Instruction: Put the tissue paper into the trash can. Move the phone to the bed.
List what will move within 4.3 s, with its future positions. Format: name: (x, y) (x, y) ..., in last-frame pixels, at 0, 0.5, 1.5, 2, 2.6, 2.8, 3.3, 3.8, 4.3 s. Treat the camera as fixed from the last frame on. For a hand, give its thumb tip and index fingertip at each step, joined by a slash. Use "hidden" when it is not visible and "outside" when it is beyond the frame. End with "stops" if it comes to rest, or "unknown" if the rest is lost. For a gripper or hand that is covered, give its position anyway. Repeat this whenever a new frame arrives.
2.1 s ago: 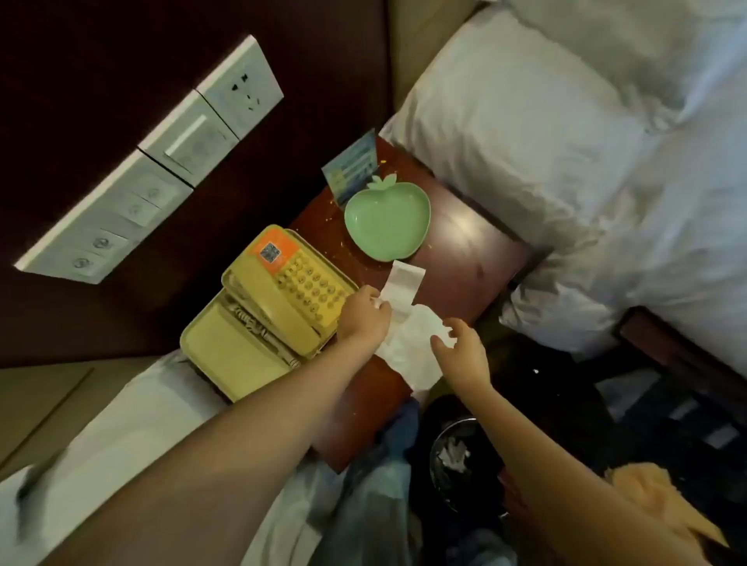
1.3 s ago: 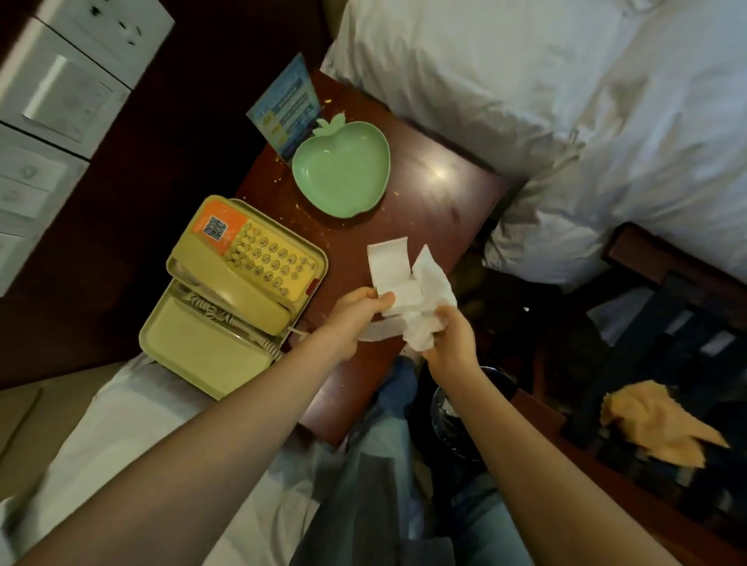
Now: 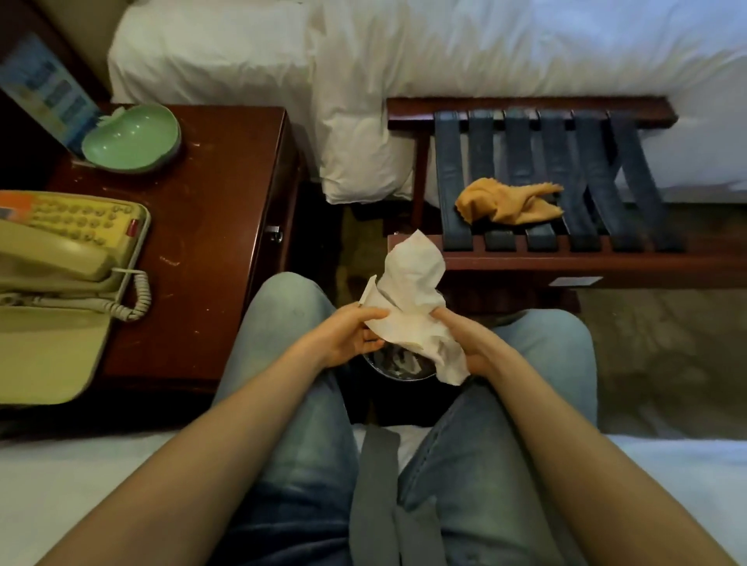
white tissue paper: (413, 306) (404, 333) (410, 347) stops
yellow telephone with tray: (56, 266) (56, 266) (56, 266) (56, 266) (54, 262) (64, 267) (44, 291) outside outside
left hand: (391, 315)/(392, 304) (387, 345)/(385, 337) (392, 299)/(398, 305) (254, 260)/(270, 269) outside outside outside outside outside
right hand: (427, 309)/(411, 319) (430, 325)/(429, 327) (416, 297)/(407, 315) (296, 243)/(291, 267) (91, 240)/(134, 205) (78, 229)/(123, 188) (64, 253)/(103, 208) outside/(25, 327) outside

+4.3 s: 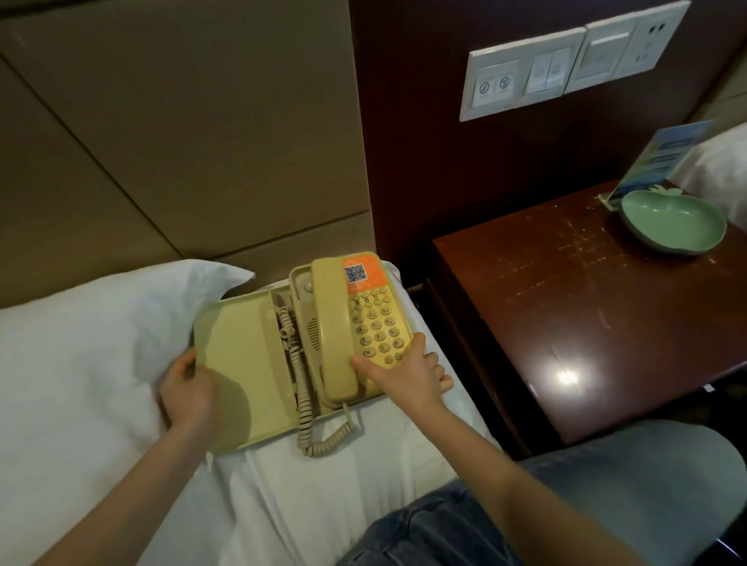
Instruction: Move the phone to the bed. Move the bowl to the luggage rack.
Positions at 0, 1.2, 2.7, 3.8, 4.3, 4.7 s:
yellow telephone with tray: (324, 341) (355, 286) hidden hidden hidden hidden
green apple-shaped bowl: (672, 222) (672, 222) outside outside outside outside
left hand: (204, 368)/(203, 350) (594, 217)/(586, 214) outside outside outside outside
right hand: (351, 356)/(413, 336) (661, 242)/(672, 243) outside outside outside outside

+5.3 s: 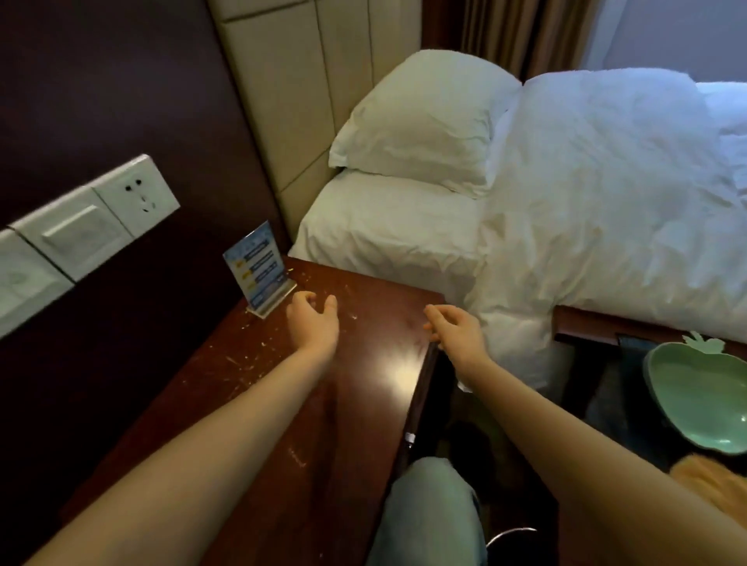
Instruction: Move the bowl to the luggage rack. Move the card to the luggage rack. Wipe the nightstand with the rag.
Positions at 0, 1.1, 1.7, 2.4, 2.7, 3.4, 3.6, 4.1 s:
blue card in clear stand: (259, 268) (378, 283) outside outside outside outside outside hidden
orange rag: (712, 481) (712, 481) (712, 481) (679, 473) (720, 495) (655, 471) (599, 475) (345, 447)
left hand: (327, 294)/(315, 294) (355, 278)/(357, 289) (717, 442)/(712, 430) outside (734, 526)/(723, 501) (731, 434)/(736, 453) (641, 401)/(656, 420) (324, 404)/(328, 418)
right hand: (427, 307)/(423, 316) (401, 305)/(408, 297) outside outside outside (723, 456)/(704, 446) (654, 426)/(624, 429) (389, 384)/(374, 395)

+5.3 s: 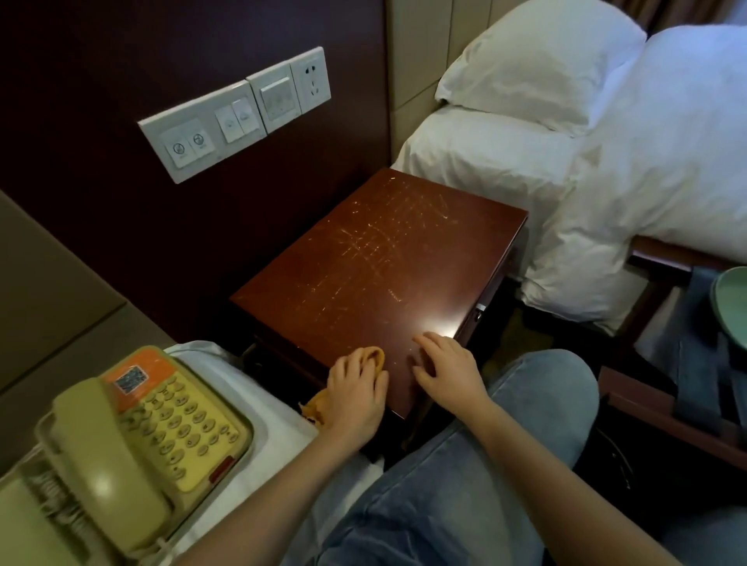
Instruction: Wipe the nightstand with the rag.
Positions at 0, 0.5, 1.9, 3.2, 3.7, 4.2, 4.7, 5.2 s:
orange rag: (333, 394) (343, 372) (359, 374) (354, 378) (348, 372) (348, 374) (321, 378) (330, 376)
left hand: (380, 364)/(373, 352) (384, 373)/(391, 357) (390, 387)/(403, 370) (401, 352)/(404, 334) (396, 341)/(396, 323) (397, 362)/(397, 342) (337, 378)/(354, 350) (325, 375)/(346, 343)
right hand: (410, 361)/(411, 326) (400, 406)/(417, 339) (422, 368)/(425, 333) (446, 370)/(437, 331) (444, 363)/(443, 331) (435, 368)/(431, 333) (389, 369)/(385, 339) (376, 364)/(371, 336)

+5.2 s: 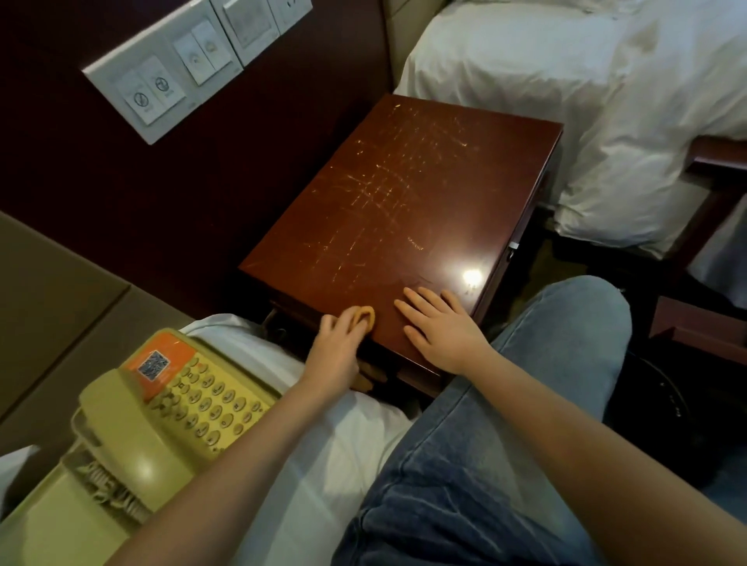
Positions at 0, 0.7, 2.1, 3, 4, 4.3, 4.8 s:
orange rag: (356, 338) (319, 296) (358, 325) (387, 331) (376, 325) (385, 327) (368, 326)
left hand: (350, 338)/(368, 302) (320, 307)/(328, 283) (397, 297)/(403, 277) (438, 310)/(454, 289) (416, 279)/(424, 258) (431, 292)/(444, 269) (406, 276)/(411, 256)
right hand: (404, 322)/(394, 292) (418, 313)/(413, 285) (446, 312)/(453, 276) (465, 311)/(466, 275) (459, 323)/(473, 271) (457, 335)/(471, 273) (457, 336)/(477, 269)

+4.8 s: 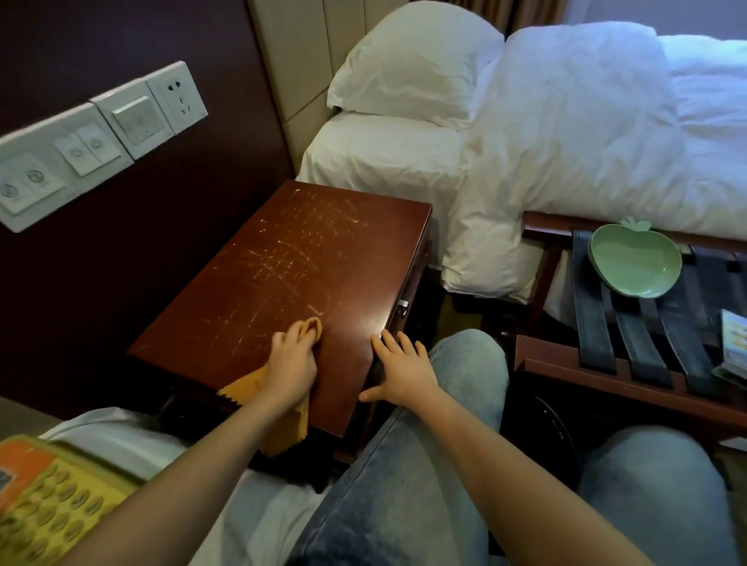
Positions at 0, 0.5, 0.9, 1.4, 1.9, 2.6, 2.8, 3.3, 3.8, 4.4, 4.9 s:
orange rag: (271, 397) (277, 392) (279, 387) (282, 381) (289, 382) (262, 403) (223, 404) (200, 364) (212, 383) (238, 390) (240, 387)
left hand: (306, 342)/(311, 322) (311, 340)/(315, 320) (312, 333)/(315, 317) (318, 335)/(323, 316) (332, 341)/(342, 316) (308, 369)/(319, 347) (249, 377)/(255, 351) (200, 383)/(206, 352) (240, 361)/(245, 332) (279, 372)/(290, 349) (284, 363)/(293, 343)
right hand: (358, 394)/(371, 327) (357, 391)/(374, 326) (357, 391)/(374, 326) (357, 390)/(378, 324) (357, 390)/(376, 324) (355, 391)/(366, 332) (335, 401)/(339, 343) (304, 372)/(309, 331) (295, 356)/(295, 329) (304, 362)/(307, 336) (320, 363)/(322, 335)

